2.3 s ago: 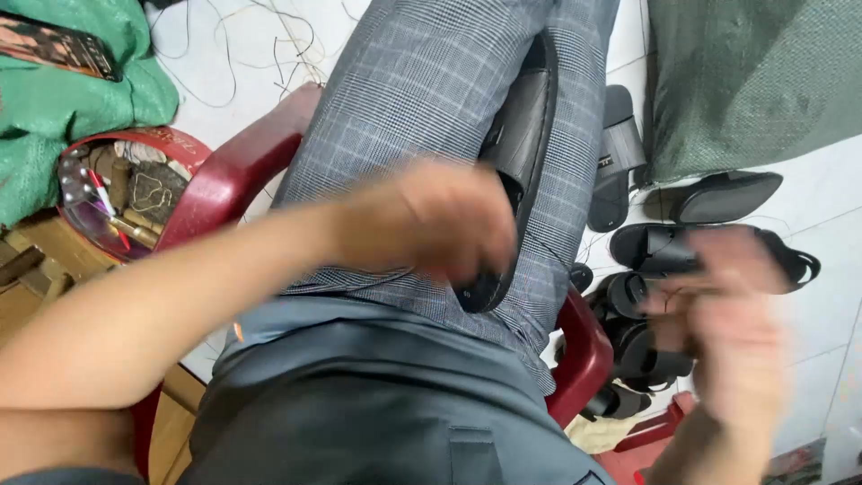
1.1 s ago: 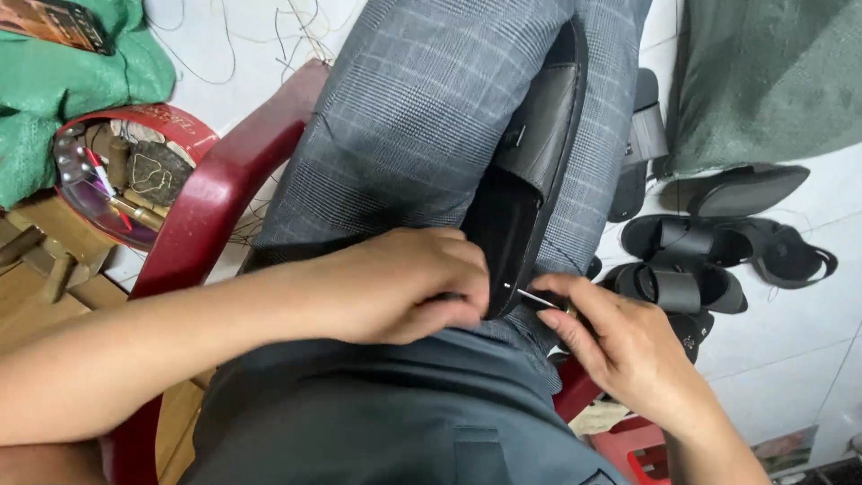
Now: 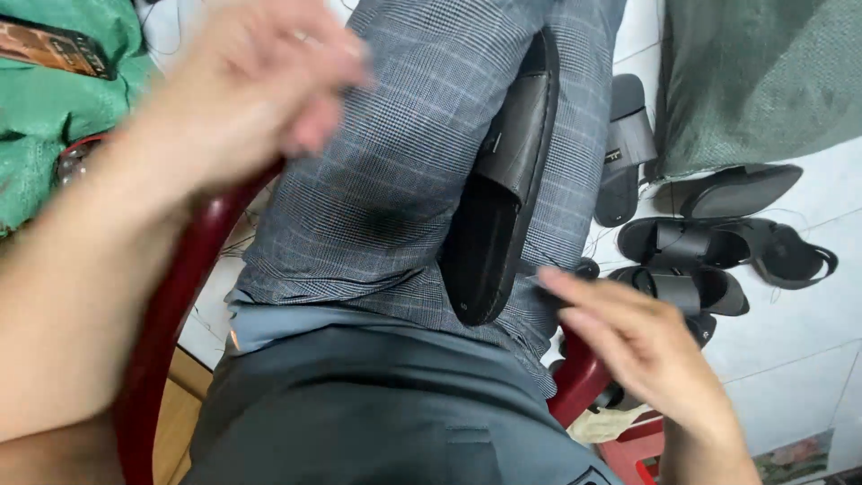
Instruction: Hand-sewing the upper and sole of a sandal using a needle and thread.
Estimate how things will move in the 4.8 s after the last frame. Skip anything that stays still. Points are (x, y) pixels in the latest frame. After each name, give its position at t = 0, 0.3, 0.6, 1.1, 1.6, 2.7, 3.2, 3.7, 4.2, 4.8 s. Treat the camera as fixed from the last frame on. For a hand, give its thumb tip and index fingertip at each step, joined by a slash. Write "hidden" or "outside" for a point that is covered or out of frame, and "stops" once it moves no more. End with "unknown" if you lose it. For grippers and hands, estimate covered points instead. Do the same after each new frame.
black slide sandal: (506, 178) (506, 178) (515, 173) (504, 166) (514, 173) (517, 166) (509, 156) (516, 173) stops
wooden-handled sewing awl: (563, 291) (549, 306) (543, 303) (553, 304) (552, 326) (548, 291) (553, 286) (565, 289) (562, 287) (559, 283)
length of black thread: hidden (366, 164) (369, 171) (334, 180) (326, 194) (370, 160) (345, 155) (368, 192) (368, 177) (367, 157)
left hand: (363, 56)/(370, 81) (487, 311)/(466, 271) (485, 325)/(487, 260) (467, 330)/(459, 337) (491, 332)/(538, 257) (488, 315)/(489, 245) (471, 282)/(456, 290) (483, 316)/(527, 229) (467, 239)/(461, 258) (494, 306)/(481, 232)
right hand: (571, 323)/(548, 278) (558, 322)/(525, 281) (555, 322)/(522, 281) (536, 316)/(531, 278) (541, 342)/(528, 296) (566, 311)/(525, 268) (539, 305)/(529, 277) (580, 320)/(561, 275) unknown

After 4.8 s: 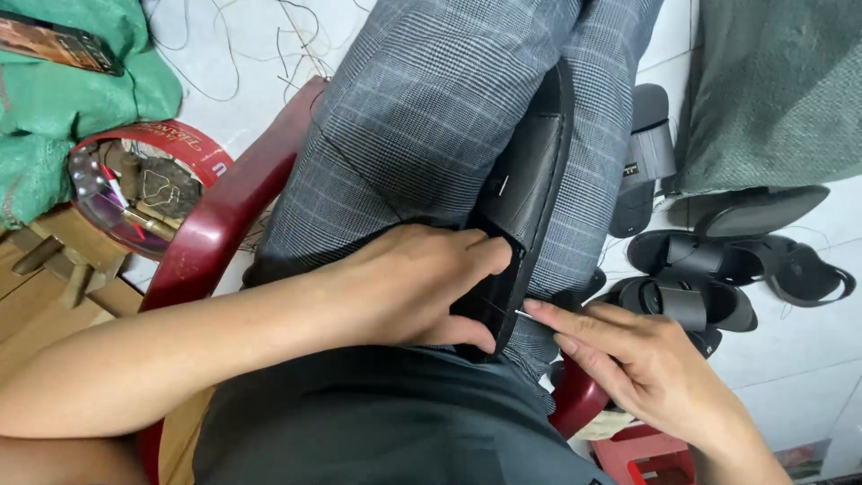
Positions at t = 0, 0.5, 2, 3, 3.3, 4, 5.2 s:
wooden-handled sewing awl: (555, 330) (546, 326) (574, 317) (550, 321) (561, 323) hidden (551, 305)
length of black thread: (366, 182) (371, 187) hidden (367, 144) (362, 189) hidden (350, 89)
left hand: (487, 350)/(478, 274) (490, 352)/(490, 271) (374, 94)/(371, 93) (483, 342)/(525, 189) (477, 337)/(475, 336) (505, 346)/(509, 299) (492, 341)/(539, 163)
right hand: (570, 348)/(533, 304) (549, 345)/(527, 308) (598, 338)/(571, 290) (538, 336)/(522, 306) (542, 338)/(542, 289) (695, 330)/(654, 345) (550, 324)/(531, 294)

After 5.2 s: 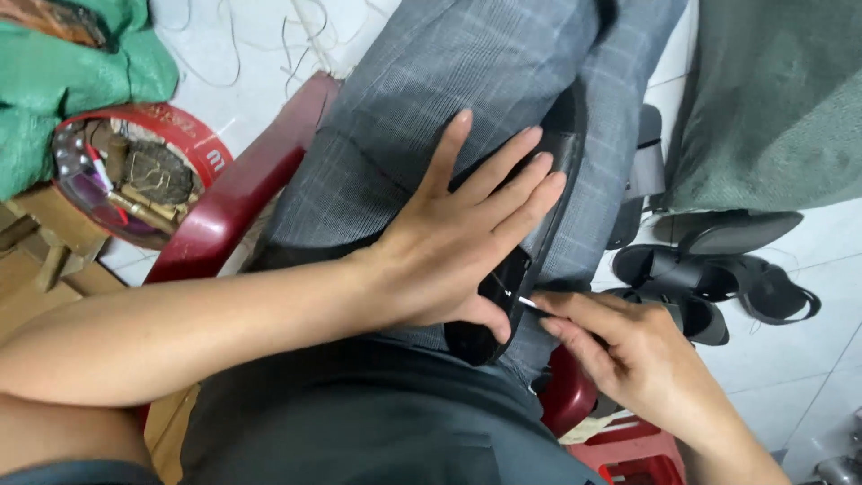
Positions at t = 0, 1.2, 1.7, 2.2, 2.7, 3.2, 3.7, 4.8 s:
black slide sandal: (531, 229) (536, 210) (534, 229) (526, 231) (522, 214) (525, 225) (515, 228) (523, 221)
wooden-handled sewing awl: (555, 315) (830, 341) (571, 310) (557, 306) (574, 308) (568, 336) (583, 296) (570, 297)
length of black thread: (353, 145) (353, 145) (353, 145) (353, 145) (390, 194) hidden hidden (351, 143)
left hand: (493, 348)/(552, 178) (521, 345)/(547, 324) (512, 346)/(557, 153) (499, 336)/(550, 165) (508, 308)/(511, 310) (488, 349)/(551, 256) (429, 103)/(459, 42) (488, 309)/(504, 215)
right hand: (553, 334)/(535, 303) (804, 338)/(747, 323) (581, 329)/(546, 286) (558, 323)/(538, 289) (553, 325)/(556, 269) (572, 340)/(553, 305) (597, 319)/(572, 272) (554, 313)/(537, 282)

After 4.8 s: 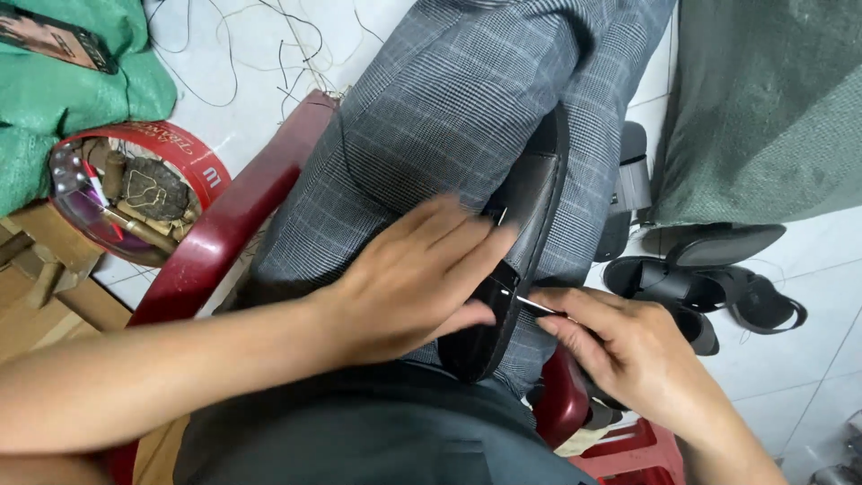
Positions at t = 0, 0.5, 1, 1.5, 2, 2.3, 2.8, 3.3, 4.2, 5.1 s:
wooden-handled sewing awl: (560, 317) (566, 319) (561, 321) (560, 319) (565, 327) (565, 334) (586, 311) (565, 309) (568, 309) (788, 334)
length of black thread: (350, 168) (339, 225) (329, 188) (335, 189) (327, 274) (332, 249) (340, 203) (349, 153) (353, 199) (350, 167)
left hand: (481, 327)/(496, 238) (480, 310)/(483, 292) (453, 263)/(497, 228) (482, 337)/(525, 211) (489, 310)/(491, 294) (480, 339)/(547, 253) (454, 152)/(485, 142) (501, 336)/(536, 165) (490, 327)/(489, 332) (515, 342)/(533, 308)
right hand: (545, 332)/(529, 301) (566, 336)/(549, 280) (563, 341)/(538, 297) (543, 332)/(540, 304) (545, 336)/(546, 282) (559, 341)/(544, 302) (608, 327)/(588, 285) (578, 328)/(541, 284) (548, 323)/(542, 283) (786, 312)/(712, 324)

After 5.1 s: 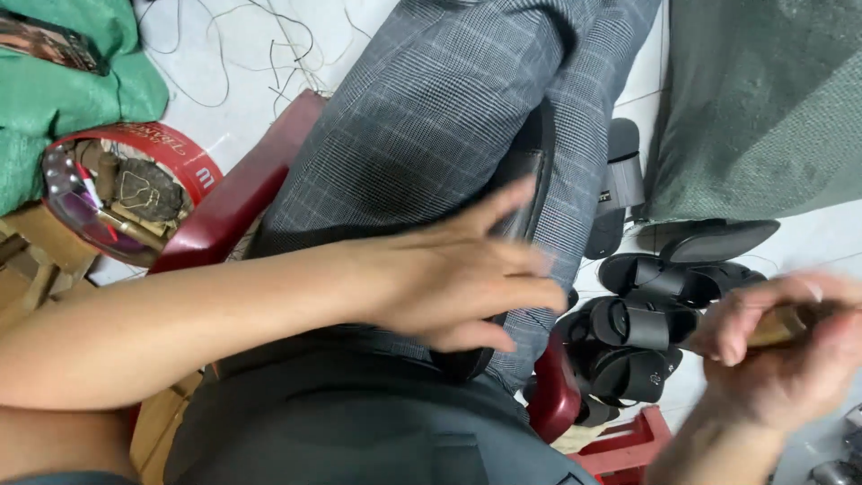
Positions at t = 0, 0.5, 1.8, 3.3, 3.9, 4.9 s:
black slide sandal: (505, 236) (504, 244) (506, 250) (498, 251) (496, 252) (510, 252)
wooden-handled sewing awl: (773, 327) (557, 304) (554, 299) (556, 328) (576, 302) (551, 300)
left hand: (505, 340)/(522, 306) (498, 325)/(528, 142) (503, 324)/(522, 166) (484, 345)/(536, 252) (387, 136)/(402, 101) (509, 323)/(518, 172)
right hand: (770, 306)/(700, 319) (567, 321)/(535, 279) (550, 317)/(528, 282) (555, 326)/(540, 307) (585, 322)/(564, 278) (560, 319)/(533, 272)

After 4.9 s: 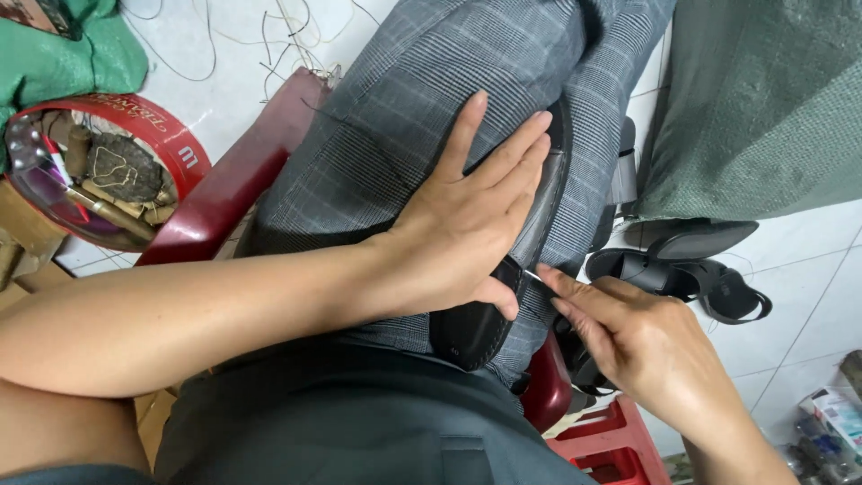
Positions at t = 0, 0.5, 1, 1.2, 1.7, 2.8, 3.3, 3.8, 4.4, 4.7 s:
black slide sandal: (517, 245) (514, 243) (510, 244) (504, 242) (514, 249) (469, 229) (466, 247) (460, 226) (448, 217) (450, 222)
wooden-handled sewing awl: (558, 295) (559, 289) (566, 296) (568, 298) (591, 306) (471, 328) (463, 330) (454, 318) (452, 292) (444, 288)
length of black thread: (370, 148) (370, 148) (412, 232) (428, 223) hidden (319, 198) stops
left hand: (512, 317)/(530, 164) (508, 317)/(525, 166) (489, 326)/(487, 328) (472, 278)/(459, 286) (476, 287)/(493, 249) (449, 312)/(403, 283) (408, 317)/(369, 326) (406, 308)/(380, 295) (402, 303)/(382, 290) (396, 302)/(378, 286)
right hand: (566, 314)/(541, 266) (552, 300)/(537, 272) (548, 308)/(544, 267) (544, 311)/(550, 259) (589, 320)/(565, 269) (481, 309)/(464, 262) (460, 331)/(443, 294) (449, 323)/(433, 293) (432, 290)/(435, 272) (427, 283)/(434, 273)

